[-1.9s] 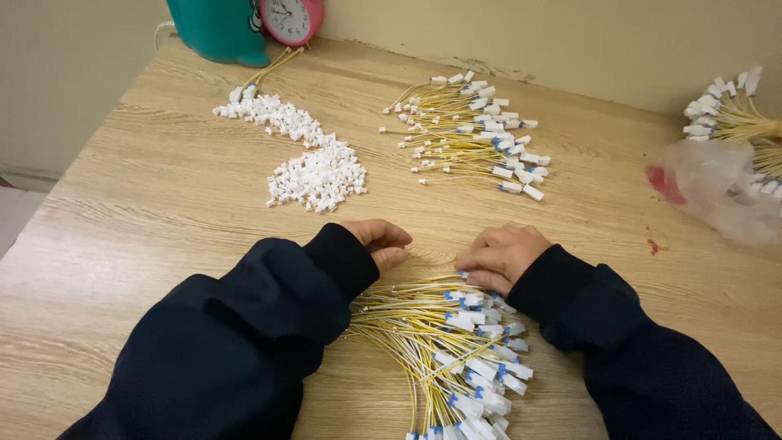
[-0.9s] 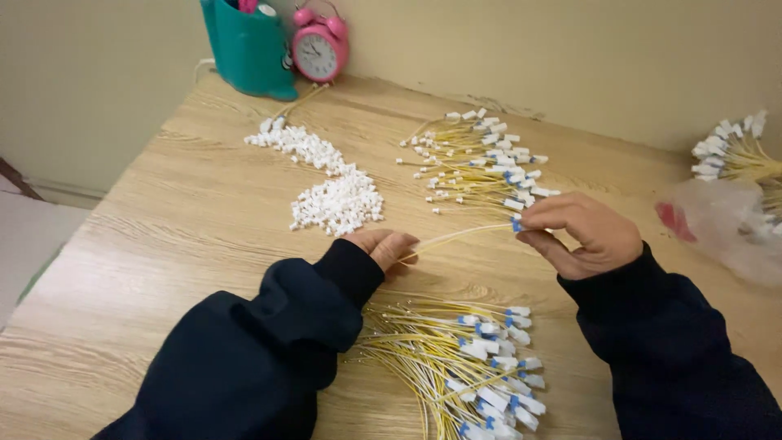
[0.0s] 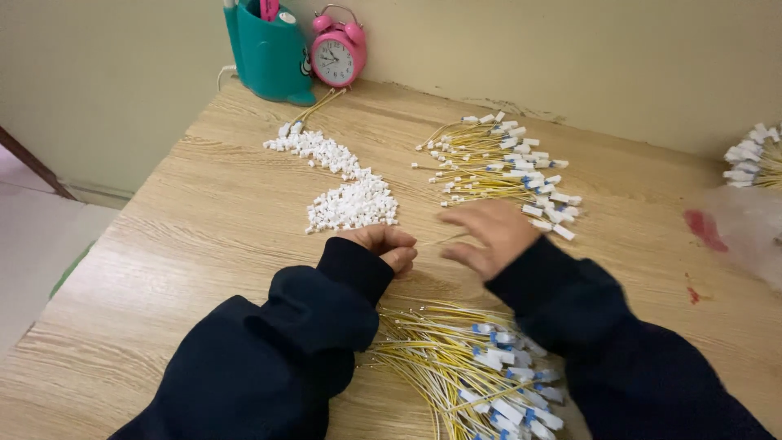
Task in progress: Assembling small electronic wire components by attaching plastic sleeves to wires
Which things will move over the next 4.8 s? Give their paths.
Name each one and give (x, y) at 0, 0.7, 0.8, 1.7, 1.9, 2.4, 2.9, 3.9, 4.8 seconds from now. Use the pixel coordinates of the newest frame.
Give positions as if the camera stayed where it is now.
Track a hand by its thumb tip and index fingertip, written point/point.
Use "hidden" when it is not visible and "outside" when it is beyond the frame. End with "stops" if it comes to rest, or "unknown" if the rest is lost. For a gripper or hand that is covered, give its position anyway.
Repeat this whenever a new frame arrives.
yellow and white wire pair with blue-white connector: (455, 238) (423, 232) (425, 228) (428, 225) (424, 232) (427, 227) (421, 235) (424, 233) (451, 241)
small white plastic sleeve: hidden hidden hidden (402, 216) (412, 229) (404, 227) (395, 225) (404, 231) (406, 236)
left hand: (414, 257)/(413, 245) (370, 225)/(371, 211) (378, 226)/(386, 212) (396, 229)/(397, 219) (417, 239)/(410, 231) (416, 239)/(412, 238) (391, 222)/(393, 218) (400, 231)/(400, 224) (405, 237)/(400, 226)
right hand: (442, 250)/(438, 214) (426, 233)/(428, 235) (429, 226)/(431, 232) (436, 229)/(435, 228) (428, 231)/(430, 233) (431, 226)/(431, 228) (424, 231)/(424, 237) (430, 228)/(431, 234) (429, 236)/(432, 238)

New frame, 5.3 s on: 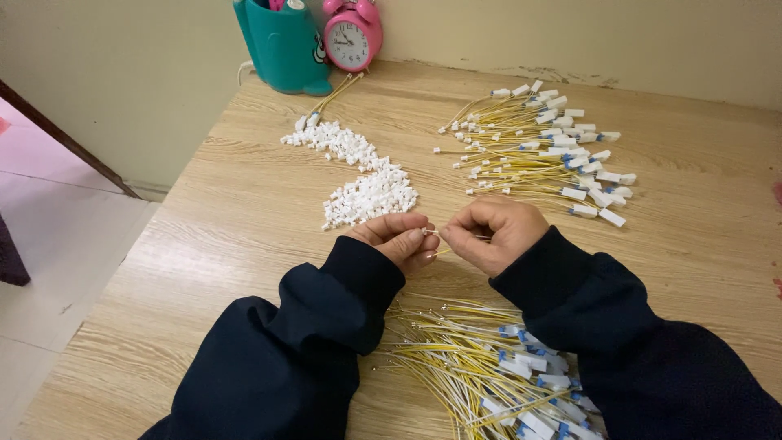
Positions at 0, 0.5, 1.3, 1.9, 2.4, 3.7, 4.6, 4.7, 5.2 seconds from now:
yellow and white wire pair with blue-white connector: (472, 236) (473, 236) (442, 238) (441, 231) (442, 230) (444, 228) (521, 211) (534, 226) (534, 226)
small white plastic sleeve: (425, 231) (427, 233) (420, 227) (421, 230) (425, 232) (425, 232) (477, 209) stops
left hand: (420, 233)/(422, 222) (425, 235)/(424, 225) (417, 228)/(417, 218) (419, 232)/(421, 222) (420, 234)/(421, 222) (421, 236)/(423, 224) (430, 238)/(426, 217) (432, 244)/(433, 225) (454, 285)/(459, 261)
right hand: (448, 230)/(449, 233) (449, 233)/(455, 235) (443, 224)/(442, 228) (440, 230)/(453, 241) (445, 226)/(456, 238) (442, 229)/(448, 233) (518, 215)/(520, 201) (543, 228)/(544, 215) (575, 317)/(565, 304)

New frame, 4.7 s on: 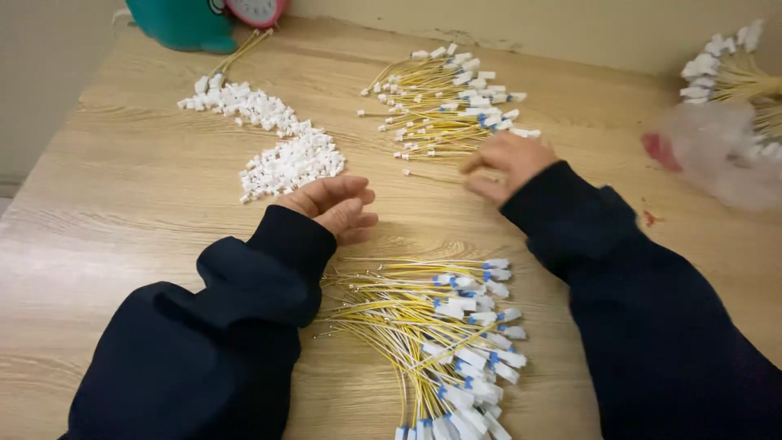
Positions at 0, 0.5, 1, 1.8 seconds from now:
yellow and white wire pair with blue-white connector: (445, 260) (445, 260) (443, 238) (427, 169)
left hand: (362, 204)/(361, 185) (387, 246)/(391, 222) (395, 266)/(399, 255) (358, 188)/(364, 182)
right hand: (465, 182)/(465, 169) (496, 261)/(488, 251) (490, 238)/(485, 231) (503, 176)/(493, 170)

